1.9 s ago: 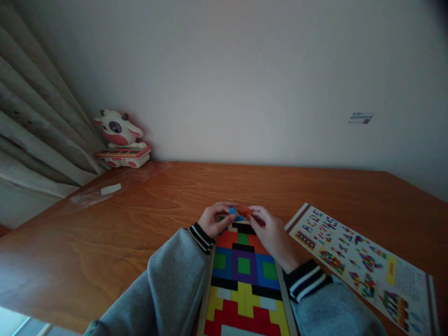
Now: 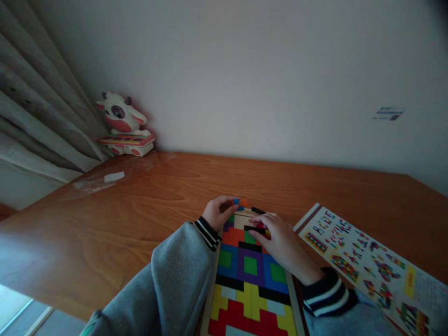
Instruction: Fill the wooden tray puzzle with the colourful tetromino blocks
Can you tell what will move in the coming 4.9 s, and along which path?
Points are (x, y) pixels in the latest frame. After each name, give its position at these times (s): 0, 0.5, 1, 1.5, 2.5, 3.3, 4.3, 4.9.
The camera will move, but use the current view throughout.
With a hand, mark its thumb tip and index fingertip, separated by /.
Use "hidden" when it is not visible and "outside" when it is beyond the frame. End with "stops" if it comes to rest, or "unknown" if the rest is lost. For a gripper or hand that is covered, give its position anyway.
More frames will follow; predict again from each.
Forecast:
blue tetromino block: (237, 203) (238, 201) (220, 197) (228, 207) hidden hidden hidden hidden
orange tetromino block: (244, 203) (244, 200) (225, 198) hidden hidden hidden (227, 213) (227, 213)
black bar block: (255, 230) (263, 216) (268, 217) hidden hidden (279, 211) stops
red tetromino block: (260, 225) (260, 225) (260, 225) (271, 224) (280, 219) (285, 219) stops
green square block: (231, 218) (231, 218) (231, 218) (231, 217) (221, 217) hidden hidden (220, 218)
purple tetromino block: (228, 225) (228, 225) (228, 225) hidden hidden hidden hidden (247, 221)
left hand: (240, 206)/(240, 201) (240, 205)/(239, 195) (221, 199)/(221, 194) (238, 216)/(233, 201) (235, 221)/(232, 209) (240, 224)/(236, 224) (230, 228)/(240, 226) (238, 221)/(237, 217)
right hand: (252, 232)/(250, 225) (259, 217)/(258, 216) (261, 217)/(264, 212) (260, 223)/(259, 220) (267, 215)/(266, 216) (250, 242)/(252, 235) (250, 238)/(252, 233) (252, 224)/(248, 222)

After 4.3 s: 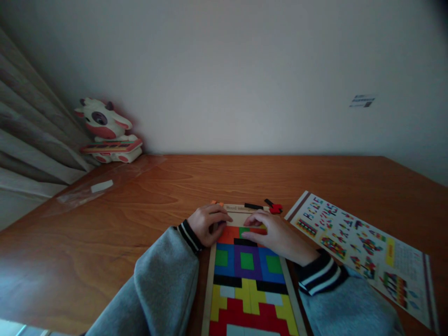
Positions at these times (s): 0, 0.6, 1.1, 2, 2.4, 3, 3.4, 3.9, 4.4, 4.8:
blue tetromino block: hidden hidden (205, 213) (211, 209) (213, 205) (222, 205) (234, 216) (258, 193) (261, 195) (263, 195)
green square block: hidden (212, 216) (211, 214) (206, 211) (203, 209) (205, 209) stops
purple tetromino block: hidden (240, 216) (254, 204) (253, 205) (253, 205) (256, 202) (240, 212) (261, 201) (264, 202) (267, 204)
left hand: (224, 225)/(233, 222) (231, 217)/(230, 213) (208, 220)/(211, 207) (213, 211)/(218, 206) (213, 207)/(218, 201) (222, 210)/(219, 205) (233, 221)/(229, 216) (216, 214)/(217, 206) (214, 214)/(217, 207) (212, 213)/(220, 203)
right hand: (244, 232)/(246, 227) (244, 218)/(241, 217) (256, 207)/(254, 201) (256, 207)/(253, 201) (256, 208)/(253, 202) (258, 206)/(256, 201) (242, 223)/(240, 218) (261, 202)/(259, 201) (267, 201)/(265, 201) (270, 201)/(268, 202)

